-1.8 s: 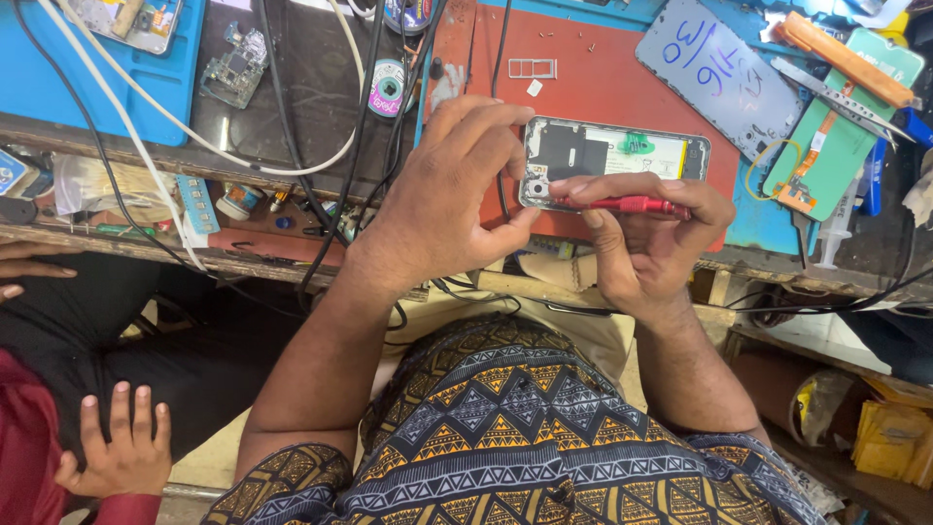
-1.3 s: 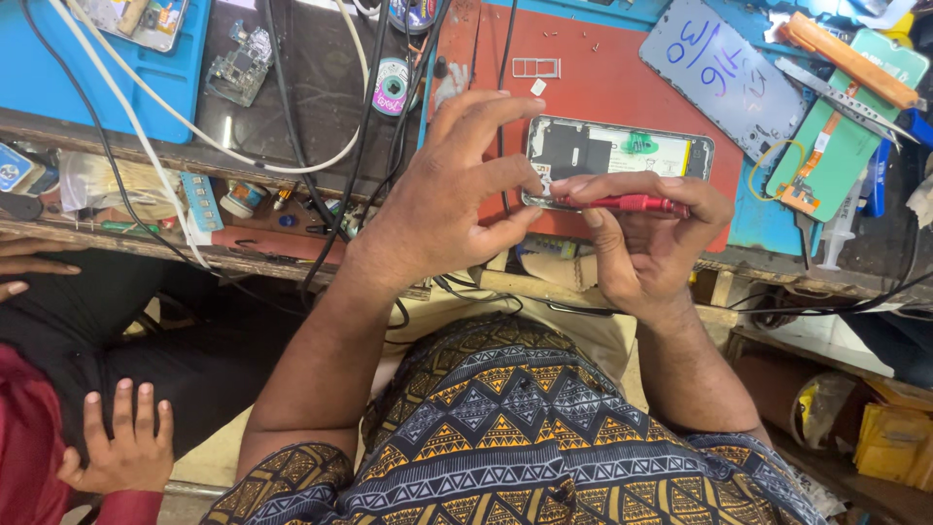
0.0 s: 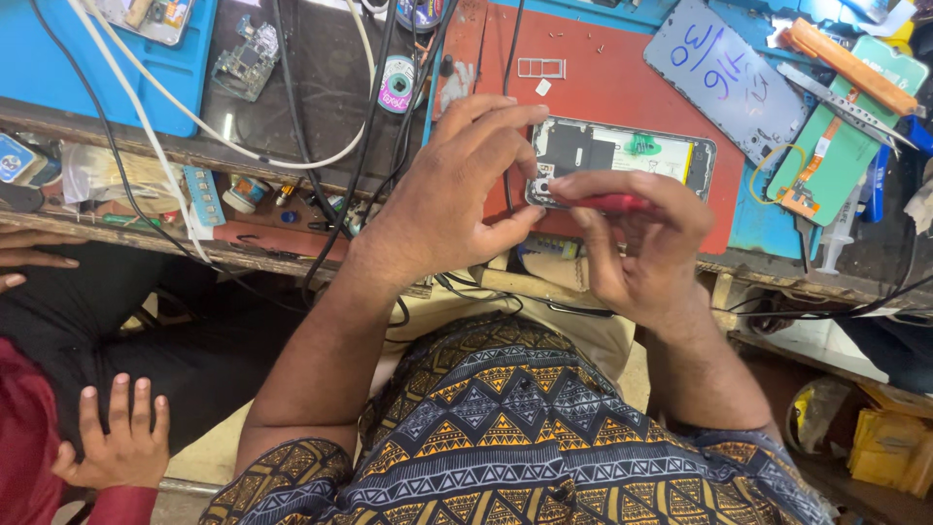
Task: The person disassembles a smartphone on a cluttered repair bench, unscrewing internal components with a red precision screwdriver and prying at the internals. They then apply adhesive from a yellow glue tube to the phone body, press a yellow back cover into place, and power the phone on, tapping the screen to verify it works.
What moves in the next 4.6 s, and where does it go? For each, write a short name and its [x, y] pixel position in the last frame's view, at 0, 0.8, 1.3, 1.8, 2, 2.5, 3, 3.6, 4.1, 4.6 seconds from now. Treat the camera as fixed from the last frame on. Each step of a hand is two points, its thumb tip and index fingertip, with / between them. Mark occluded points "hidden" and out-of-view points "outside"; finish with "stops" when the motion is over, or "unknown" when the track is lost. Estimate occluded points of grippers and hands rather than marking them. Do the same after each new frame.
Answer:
red precision screwdriver: [612, 201] [597, 145] [590, 149] [583, 154] [580, 156] [567, 186] outside [615, 2] outside [676, 45]
left hand: [533, 216]/[524, 171] [541, 201]/[541, 101] [539, 183]/[532, 101] [531, 183]/[526, 111] [536, 200]/[538, 128] [528, 217]/[526, 154] [536, 215]/[541, 119] [537, 217]/[541, 120] [536, 216]/[531, 153] [537, 215]/[535, 150]
right hand: [575, 209]/[630, 167] [573, 167]/[617, 104] unknown

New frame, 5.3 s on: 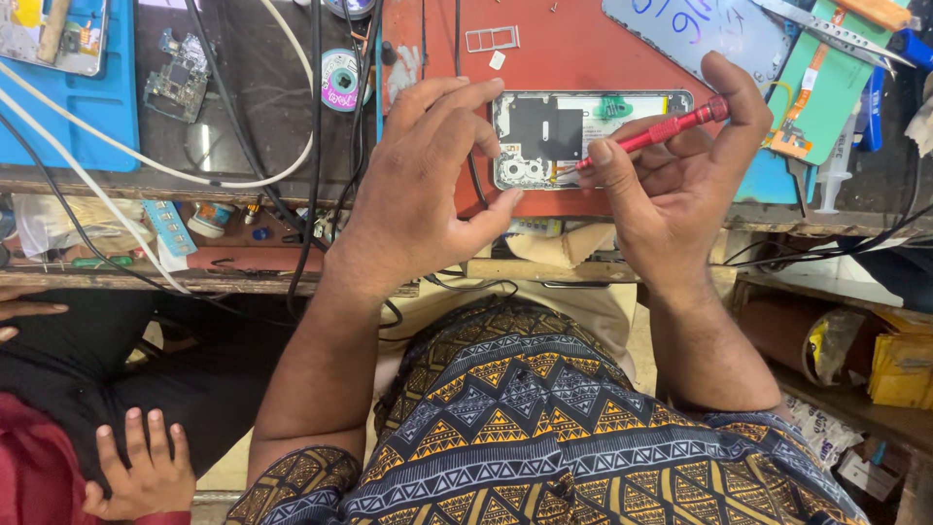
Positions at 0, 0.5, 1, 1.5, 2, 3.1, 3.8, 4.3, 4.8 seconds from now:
red precision screwdriver: [656, 133] [650, 139] [596, 173] [597, 181] [603, 187] outside outside [658, 12] [660, 89]
left hand: [511, 192]/[484, 149] [512, 194]/[480, 160] [503, 197]/[488, 131] [509, 195]/[489, 141] [507, 196]/[482, 155] [518, 194]/[495, 141] [520, 193]/[493, 147] [533, 206]/[501, 125] [533, 196]/[499, 123]
right hand: [602, 146]/[713, 76] [597, 149]/[704, 87] [564, 188]/[612, 130] [567, 196]/[603, 141] [571, 195]/[607, 135] outside [635, 32]/outside [626, 44]/outside [602, 104]/[734, 40]

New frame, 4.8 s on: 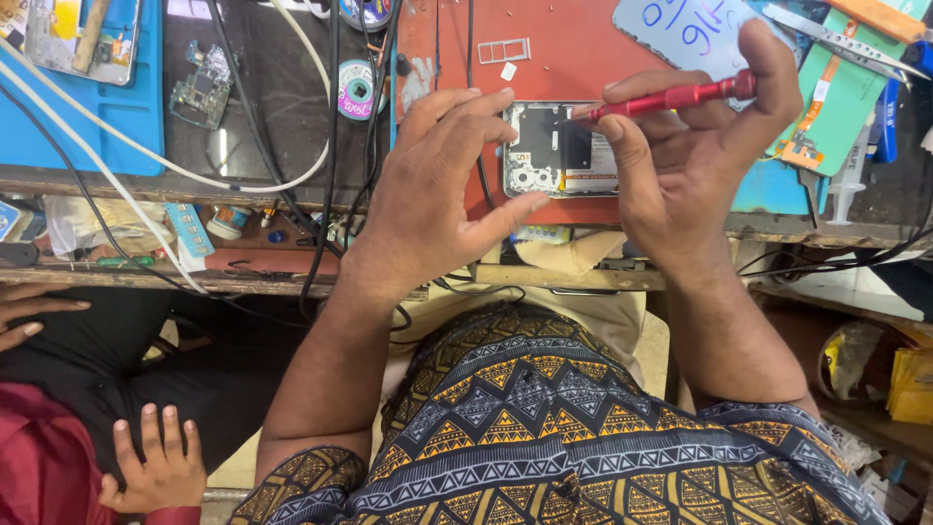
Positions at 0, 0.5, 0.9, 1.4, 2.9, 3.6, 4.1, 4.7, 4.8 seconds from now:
red precision screwdriver: [665, 99] [633, 137] [620, 141] [619, 143] [644, 120] [611, 110] [620, 112] [615, 124] [613, 116]
left hand: [540, 202]/[506, 131] [524, 169]/[516, 139] [523, 168]/[510, 147] [522, 169]/[512, 152] [537, 208]/[513, 91] stops
right hand: [608, 113]/[736, 53] [578, 156]/[695, 91] [570, 157]/[682, 94] [566, 160]/[678, 94] [589, 135]/[703, 60] [569, 131]/[624, 36] [573, 134]/[618, 41] [578, 153]/[640, 66] [585, 133]/[657, 43]

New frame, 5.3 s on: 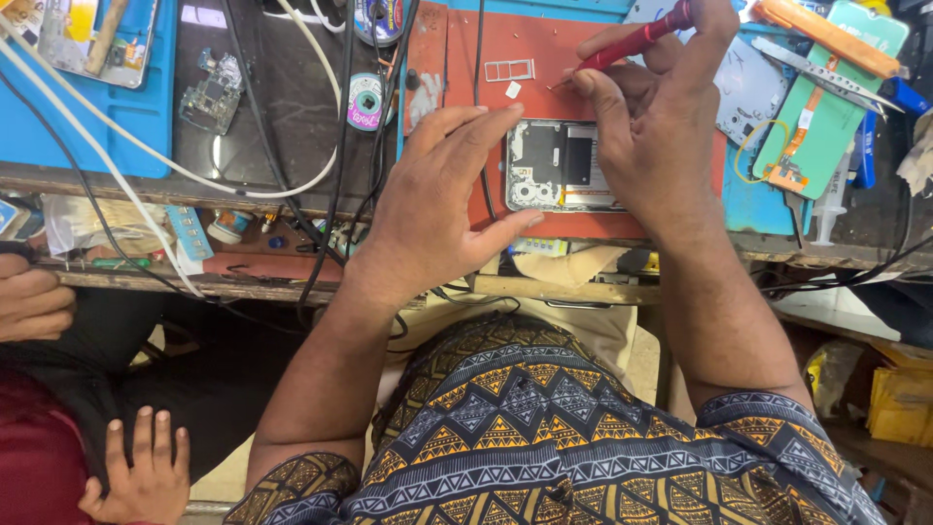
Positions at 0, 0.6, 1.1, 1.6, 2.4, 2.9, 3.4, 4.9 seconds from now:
red precision screwdriver: [630, 44] [616, 100] [610, 103] [553, 125] [570, 112] [559, 136] [558, 127] [651, 157]
left hand: [534, 220]/[514, 110] [536, 221]/[509, 92] [537, 221]/[510, 94] [533, 217]/[499, 77] [532, 217]/[481, 61] [528, 217]/[487, 62] [526, 218]/[486, 69] [529, 216]/[512, 93]
right hand: [596, 67]/[679, 8] [559, 121]/[674, 28] [553, 128]/[663, 40] [520, 149]/[567, 66] [535, 137]/[577, 44] [534, 160]/[574, 76] [540, 145]/[587, 52] [604, 170]/[707, 97]

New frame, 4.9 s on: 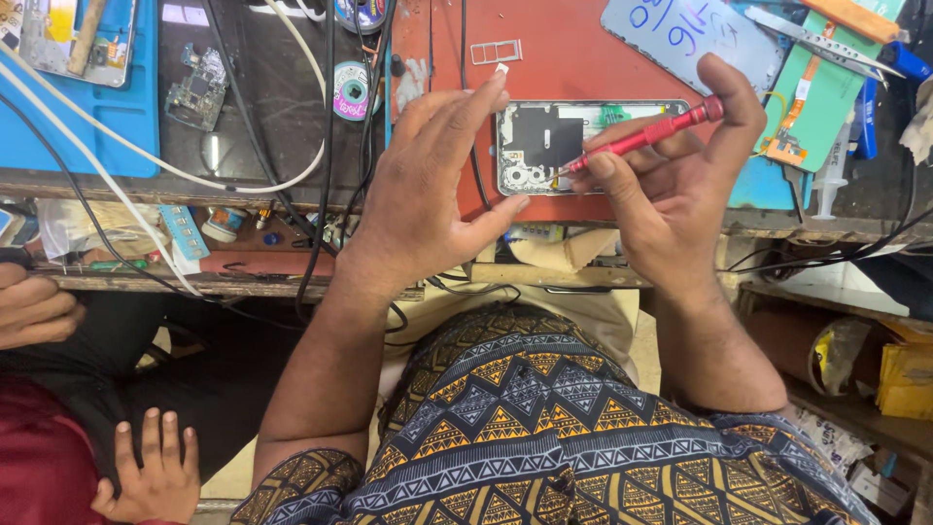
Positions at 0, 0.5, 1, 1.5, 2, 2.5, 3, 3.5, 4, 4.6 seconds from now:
red precision screwdriver: [644, 136] [611, 134] [615, 131] [604, 128] [599, 129] [546, 155] [537, 157] [538, 150] [541, 148] outside
right hand: [597, 152]/[700, 70] [572, 149]/[664, 76] [570, 147]/[665, 78] [561, 143]/[650, 76] [557, 148]/[641, 81] [529, 172]/[559, 110] [514, 183]/[536, 116] [517, 174]/[536, 102] [520, 178]/[537, 102] outside

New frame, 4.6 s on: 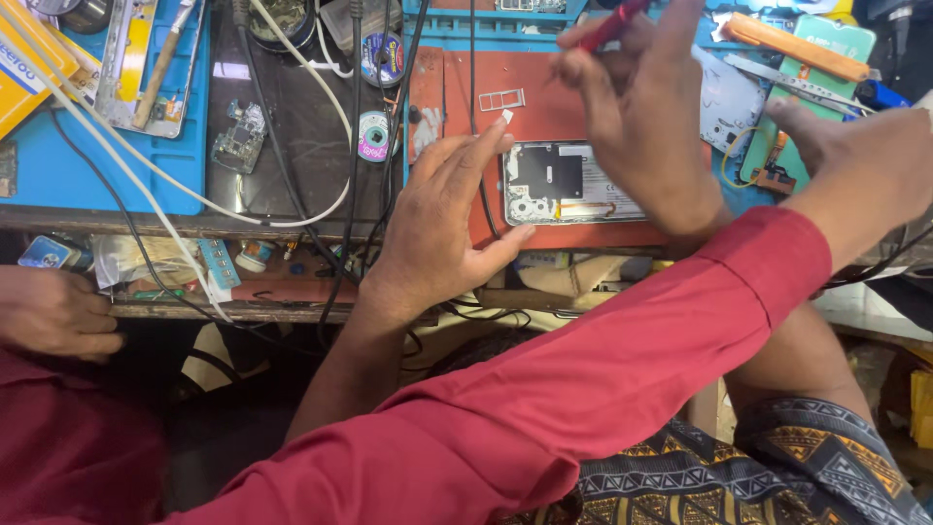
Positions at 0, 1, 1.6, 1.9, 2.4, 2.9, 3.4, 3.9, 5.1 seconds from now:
red precision screwdriver: [612, 25] [627, 3] [800, 171] [806, 178] [799, 175] [801, 174] [782, 138] [778, 140] [765, 130]
left hand: [529, 231]/[499, 116] [551, 267]/[582, 165] [532, 234]/[520, 126] [533, 232]/[522, 123] [533, 231]/[524, 119] [533, 234]/[524, 119] [534, 232]/[524, 121] [533, 231]/[523, 118] [536, 227]/[513, 114]
right hand: [576, 54]/[609, 11] [606, 3]/outside [761, 168]/[898, 145] [759, 174]/[893, 160] [757, 171]/[885, 152] [750, 171]/[875, 147] [735, 145]/[827, 83] [748, 147]/[833, 87] [723, 147]/[823, 70]

